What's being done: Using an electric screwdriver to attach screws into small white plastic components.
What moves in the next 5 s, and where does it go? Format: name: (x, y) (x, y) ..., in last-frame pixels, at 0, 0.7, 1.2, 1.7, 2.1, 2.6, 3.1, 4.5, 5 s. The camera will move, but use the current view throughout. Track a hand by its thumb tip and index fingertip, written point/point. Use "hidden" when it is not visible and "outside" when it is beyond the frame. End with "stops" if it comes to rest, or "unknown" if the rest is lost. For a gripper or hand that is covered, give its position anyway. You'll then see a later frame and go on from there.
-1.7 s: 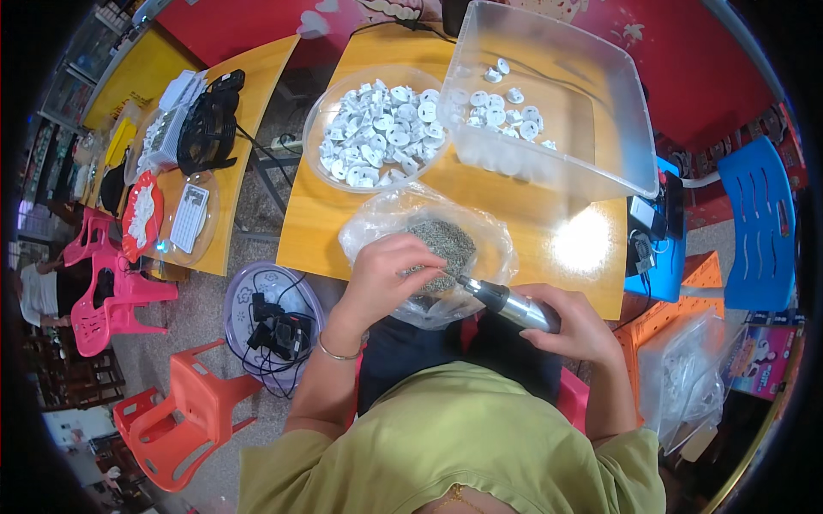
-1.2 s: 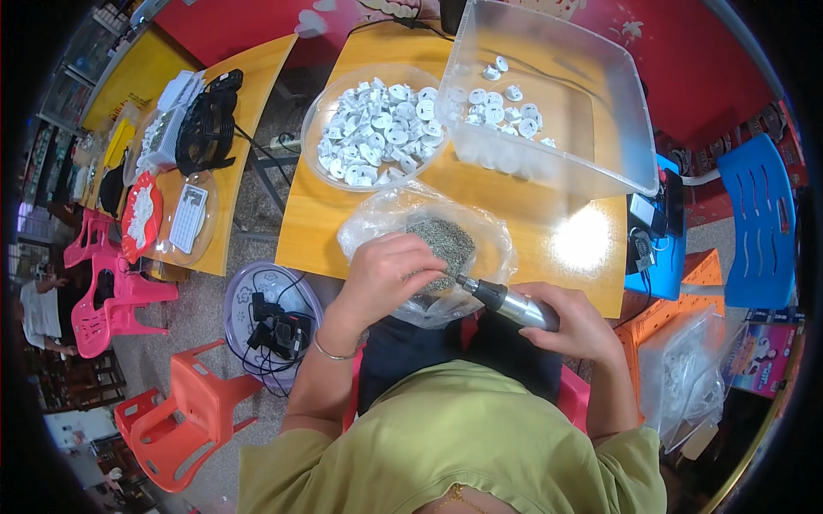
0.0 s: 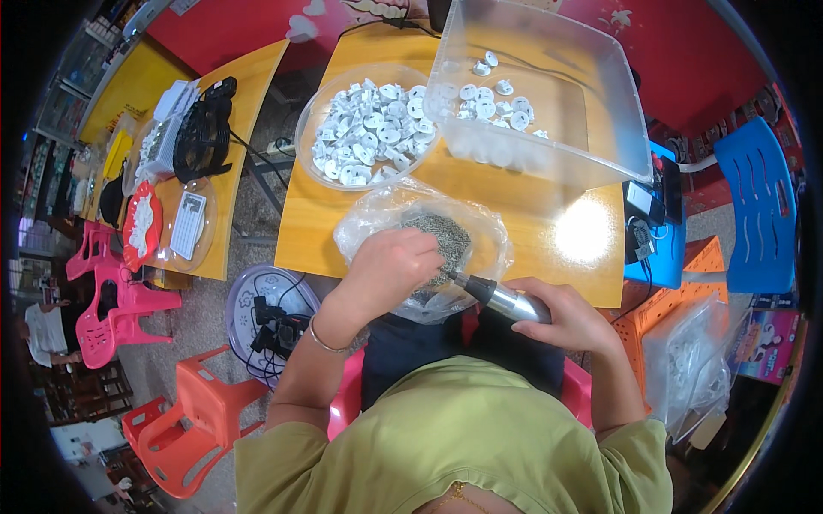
silver and black electric screwdriver: (505, 299) (526, 300) (515, 327) (509, 322) (503, 326) (499, 327) stops
small round white plastic component: hidden (395, 240) (415, 227) (416, 231) (418, 234) stops
left hand: (437, 271)/(438, 260) (401, 229)/(408, 216) (394, 219)/(414, 204) (398, 222)/(418, 207) (399, 222)/(419, 204) (401, 222)/(421, 204) (402, 224)/(422, 206) (408, 230)/(424, 209) (406, 229)/(424, 214)
right hand: (523, 325)/(513, 284) (540, 334)/(522, 290) (556, 325)/(493, 286) (555, 328)/(495, 268) (546, 333)/(492, 271) (539, 334)/(491, 272) (538, 335)/(491, 273) (529, 334)/(489, 273) unknown

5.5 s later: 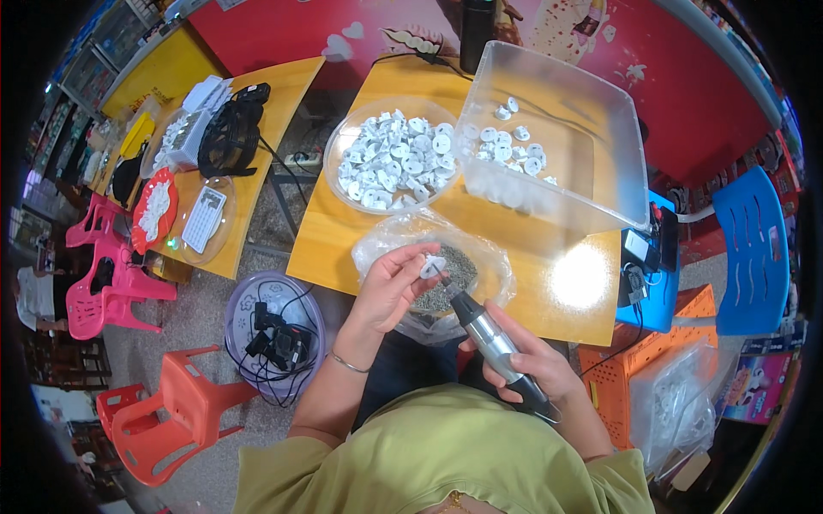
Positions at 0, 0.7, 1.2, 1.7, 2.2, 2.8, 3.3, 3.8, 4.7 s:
silver and black electric screwdriver: (496, 347) (532, 335) (542, 336) (513, 353) (497, 341) (507, 338) (511, 340) (511, 340) (504, 343)
small round white plastic component: (432, 266) (433, 223) hidden hidden hidden hidden hidden hidden hidden
small round white plastic component: hidden hidden hidden hidden (399, 155) (420, 281) (412, 274) (401, 266) (423, 282)
left hand: (420, 252)/(438, 242) (422, 207)/(438, 198) (465, 110)/(464, 96) (419, 178)/(426, 159) (408, 165)/(412, 151) (446, 285)/(452, 263) (442, 273)/(440, 270) (436, 261)/(436, 266) (438, 253)/(447, 265)
right hand: (521, 352)/(489, 302) (561, 358)/(530, 289) (567, 361)/(543, 294) (539, 358)/(508, 317) (515, 333)/(491, 309) (538, 334)/(500, 299) (541, 346)/(503, 303) (539, 346)/(504, 303) (528, 356)/(496, 301)

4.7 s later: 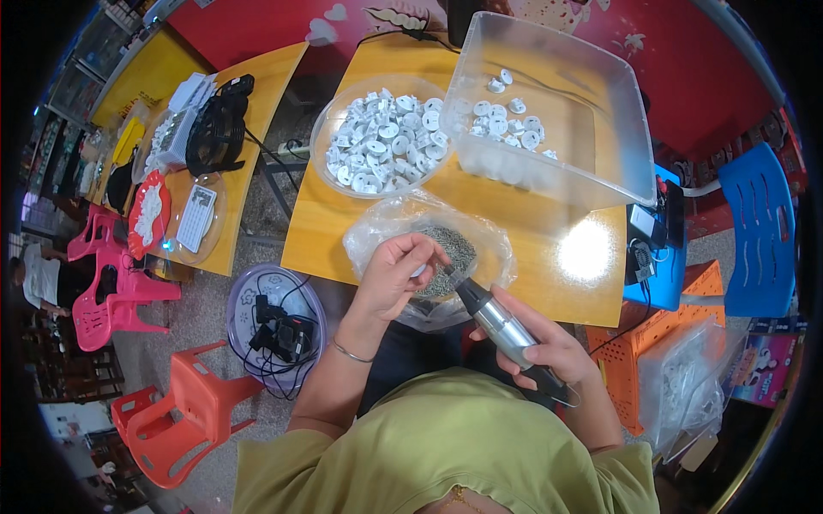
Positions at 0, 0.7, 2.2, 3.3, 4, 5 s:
small round white plastic component: (418, 270) (414, 257) (419, 233) (423, 246) stops
left hand: (432, 238)/(442, 250) (420, 231)/(434, 223) (398, 227)/(417, 210) (402, 233)/(421, 216) (407, 237)/(425, 220) (410, 235)/(428, 221)
right hand: (531, 347)/(497, 287) (518, 354)/(501, 283) (528, 371)/(503, 286) unknown

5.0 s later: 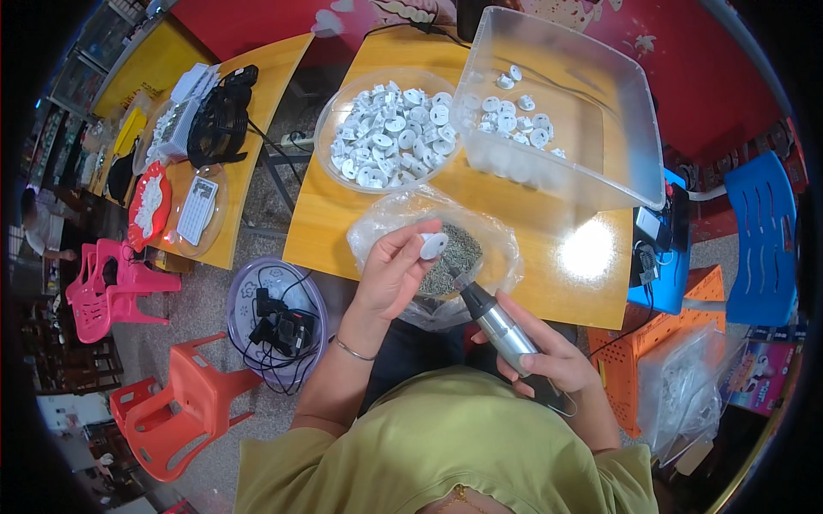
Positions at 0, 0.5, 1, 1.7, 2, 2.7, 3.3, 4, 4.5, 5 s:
silver and black electric screwdriver: (508, 338) (507, 339) (506, 340) (511, 336) (515, 339) (511, 339) (511, 341) (531, 335) (533, 323) (524, 334)
right hand: (528, 359)/(503, 291) (534, 351)/(503, 292) (529, 350)/(501, 293) (532, 353)/(507, 292) (543, 356)/(513, 292) (536, 353)/(507, 294) (533, 355)/(506, 298) (561, 345)/(531, 287) (558, 332)/(536, 278) (543, 345)/(525, 287)

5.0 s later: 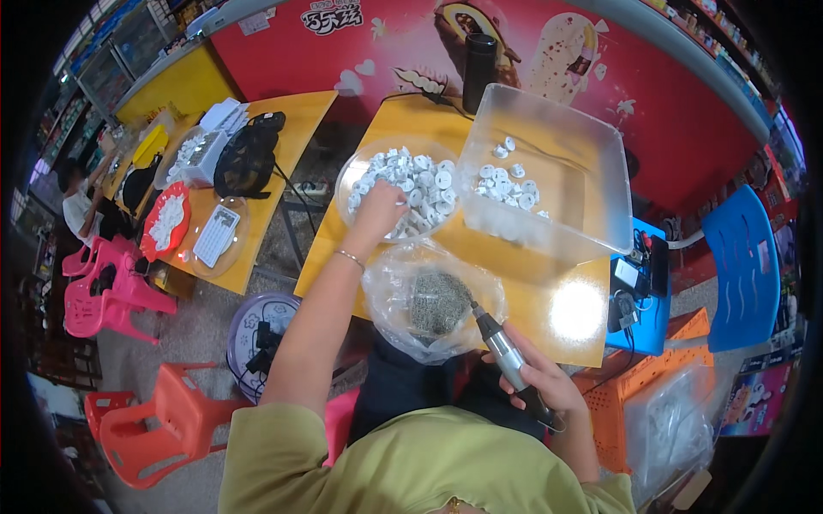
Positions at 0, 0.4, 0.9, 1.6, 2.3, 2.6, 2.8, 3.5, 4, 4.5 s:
silver and black electric screwdriver: (509, 360) (485, 355) (497, 349) (502, 352) (504, 349) (503, 351) stops
small round white plastic component: hidden (388, 195) (420, 287) (412, 292) hidden hidden hidden (406, 285) stops
left hand: (408, 209)/(405, 199) (405, 202)/(401, 190) (441, 302)/(448, 276) (440, 289)/(443, 286) (433, 276)/(443, 272) (431, 275)/(442, 276) (429, 269)/(439, 279) (435, 278)/(441, 286) (439, 277)/(443, 287) (435, 281)/(444, 272)
right hand: (525, 365)/(510, 323) (493, 350)/(482, 323) (523, 348)/(494, 317) (529, 360)/(496, 321) (544, 380)/(501, 313) (544, 382)/(498, 315) (545, 384)/(497, 315) (526, 387)/(494, 321) (499, 385)/(490, 320) (510, 381)/(494, 316)

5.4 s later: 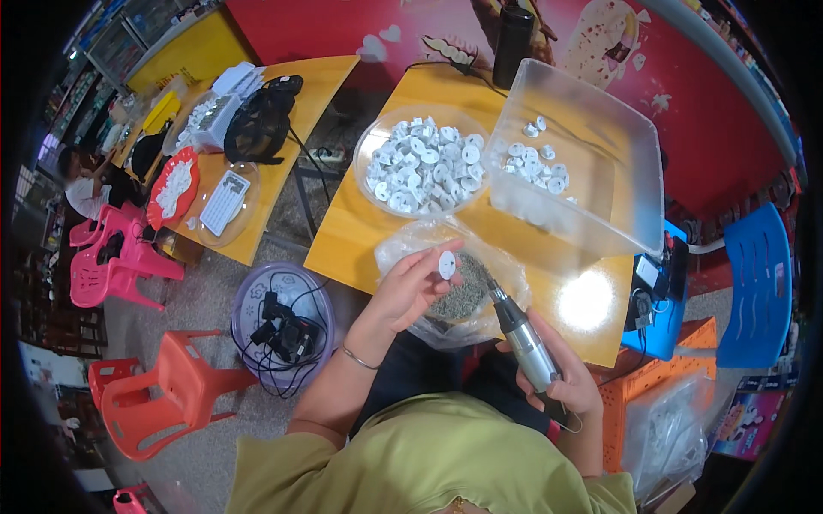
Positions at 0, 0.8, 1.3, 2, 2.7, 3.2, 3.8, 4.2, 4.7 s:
silver and black electric screwdriver: (530, 350) (514, 354) (513, 353) (511, 350) (509, 351) (508, 352) (509, 352) (523, 355) (563, 321)
left hand: (439, 249)/(460, 240) (434, 242)/(450, 240) (433, 240)/(451, 239) (439, 245)/(454, 242) (443, 248)/(457, 244) (444, 250)/(457, 246) (444, 251)/(457, 248) (437, 246)/(451, 247) (419, 239)/(435, 235)
right hand: (556, 387)/(534, 307) (531, 388)/(512, 314) unknown

